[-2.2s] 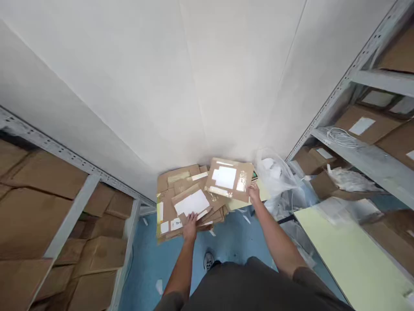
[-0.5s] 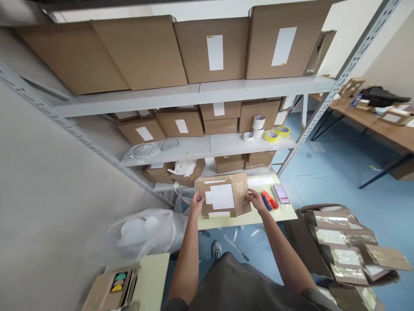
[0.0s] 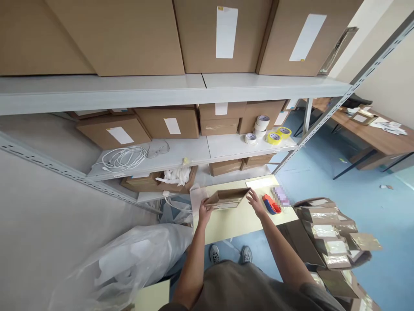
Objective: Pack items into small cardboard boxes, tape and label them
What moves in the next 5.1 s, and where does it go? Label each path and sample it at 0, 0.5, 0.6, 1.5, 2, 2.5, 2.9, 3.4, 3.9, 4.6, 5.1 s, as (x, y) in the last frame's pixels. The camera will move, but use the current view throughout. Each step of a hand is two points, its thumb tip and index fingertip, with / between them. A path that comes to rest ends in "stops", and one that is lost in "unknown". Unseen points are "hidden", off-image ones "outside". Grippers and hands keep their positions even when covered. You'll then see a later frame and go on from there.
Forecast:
small cardboard box with white label: (226, 199) (235, 200) (237, 201) (237, 200) (235, 202) (236, 198) (236, 203) stops
orange and blue tape dispenser: (271, 205) (271, 205) (271, 205) (271, 205) (271, 205) (271, 205) (271, 205) (271, 205) (266, 200) (244, 191) (245, 194)
left hand: (213, 205)/(209, 198) (229, 207)/(219, 194) (230, 207)/(220, 194) (232, 201)/(219, 188) (231, 205)/(226, 196) (231, 202)/(227, 192) (231, 205)/(227, 196) (230, 198)/(225, 191) stops
right hand: (247, 196)/(248, 188) (248, 197)/(248, 189) (249, 197)/(250, 190) (250, 200)/(249, 193) (247, 204)/(247, 193) (246, 202)/(248, 191) (246, 205)/(248, 195) (258, 200)/(258, 191) (267, 205)/(267, 206) (249, 195)/(247, 191) (247, 195)/(245, 193)

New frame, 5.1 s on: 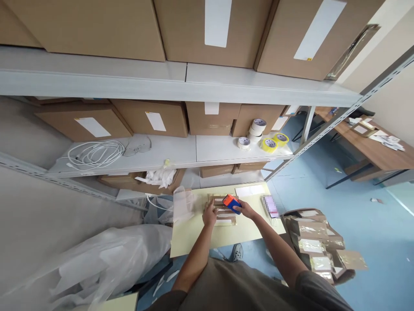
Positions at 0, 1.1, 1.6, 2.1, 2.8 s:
orange and blue tape dispenser: (232, 204) (234, 203) (225, 204) stops
left hand: (216, 209)/(213, 200) (213, 197)/(215, 200) (204, 202)/(204, 205) (208, 206)/(205, 207) unknown
right hand: (233, 207)/(232, 204) (234, 206)/(235, 205) (224, 206)/(228, 204) (221, 207)/(226, 204) (220, 208)/(226, 204)

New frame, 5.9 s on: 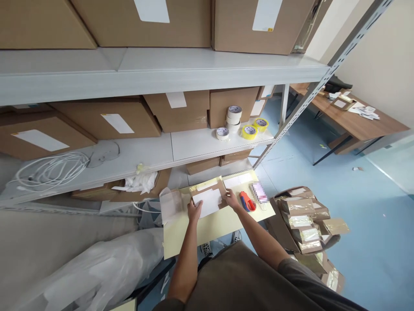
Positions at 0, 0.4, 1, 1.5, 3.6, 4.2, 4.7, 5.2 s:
small cardboard box with white label: (209, 198) (214, 196) (212, 197) (214, 198) (218, 201) (218, 201) (218, 201) (213, 200)
item in translucent white wrapping: (171, 205) (171, 205) (171, 205) (171, 205) (170, 205) (184, 198) (213, 193) (212, 199)
left hand: (201, 201)/(192, 198) (208, 213)/(199, 200) (214, 203)/(216, 201) (211, 211)/(209, 209) (165, 217)/(164, 214) (182, 207)/(175, 203) (217, 198)/(217, 201) (201, 209)/(197, 204)
right hand: (223, 198)/(224, 190) (229, 211)/(227, 196) (217, 196)/(209, 190) (227, 207)/(221, 191) (176, 208)/(179, 202) (196, 198)/(194, 188) (220, 185)/(211, 180) (220, 192)/(213, 186)

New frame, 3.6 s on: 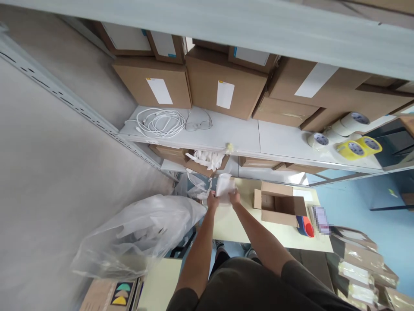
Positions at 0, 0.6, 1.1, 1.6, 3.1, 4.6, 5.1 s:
orange and blue tape dispenser: (305, 226) (305, 226) (305, 226) (305, 226) (305, 226) (305, 226) (304, 212)
item in translucent white wrapping: (224, 187) (254, 191) (280, 197) (278, 203) (279, 202) hidden hidden
left hand: (218, 197)/(216, 193) (254, 200)/(244, 191) (283, 204)/(280, 207) (265, 208)/(259, 200) (270, 219)/(264, 206) (263, 211)/(260, 199) (262, 211)/(262, 199)
right hand: (229, 193)/(230, 187) (264, 196)/(262, 184) (291, 192)/(281, 183) (289, 201)/(282, 191) (294, 209)/(290, 202) (284, 210)/(280, 200) (307, 214)/(308, 206)

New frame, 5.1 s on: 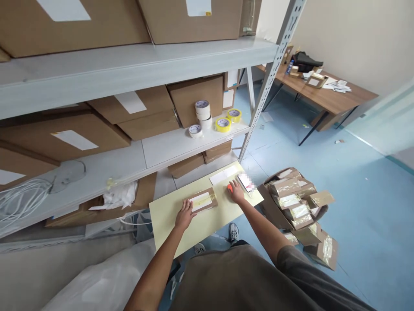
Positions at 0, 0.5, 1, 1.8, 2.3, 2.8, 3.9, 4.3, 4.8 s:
orange and blue tape dispenser: (231, 188) (233, 192) (205, 193) (205, 201) (207, 200) (209, 200) (203, 202) (205, 201) (232, 187)
left hand: (194, 212)/(193, 202) (196, 213)/(193, 202) (198, 214)/(196, 203) (194, 196)/(199, 197) (192, 199)/(196, 205) (177, 208)/(182, 212) (183, 209)/(187, 209) (191, 203)/(191, 204) (192, 202)/(192, 202)
right hand: (229, 190)/(228, 182) (229, 200)/(231, 198) (210, 199)/(209, 193) (207, 204)/(205, 199) (208, 203)/(209, 199) (211, 203)/(212, 200) (204, 205)/(208, 199) (204, 201)/(210, 197) (233, 186)/(239, 184)

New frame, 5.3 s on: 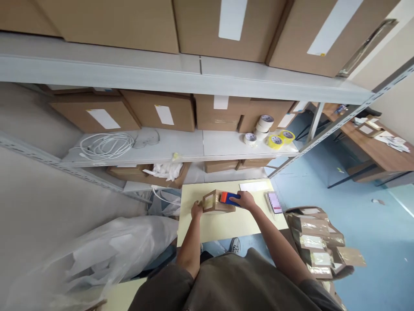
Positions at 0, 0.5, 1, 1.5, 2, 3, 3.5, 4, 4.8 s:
small cardboard box with white label: (218, 202) (213, 207) (240, 206) (231, 204) (233, 204) (236, 204) (216, 206) (222, 205) (228, 199)
orange and blue tape dispenser: (230, 199) (215, 199) (242, 201) (251, 204) (216, 205) (264, 206) (223, 201) (225, 199) (247, 203)
left hand: (201, 200)/(201, 200) (205, 193)/(208, 195) (229, 195)/(228, 196) (218, 193)/(220, 198) unknown
right hand: (230, 198)/(237, 199) (213, 199)/(220, 197) (245, 201)/(250, 202) (250, 203)/(256, 205) (216, 206)/(220, 203) (263, 206)/(269, 207) (223, 200)/(230, 201) (226, 199)/(232, 197) (249, 205)/(250, 206)

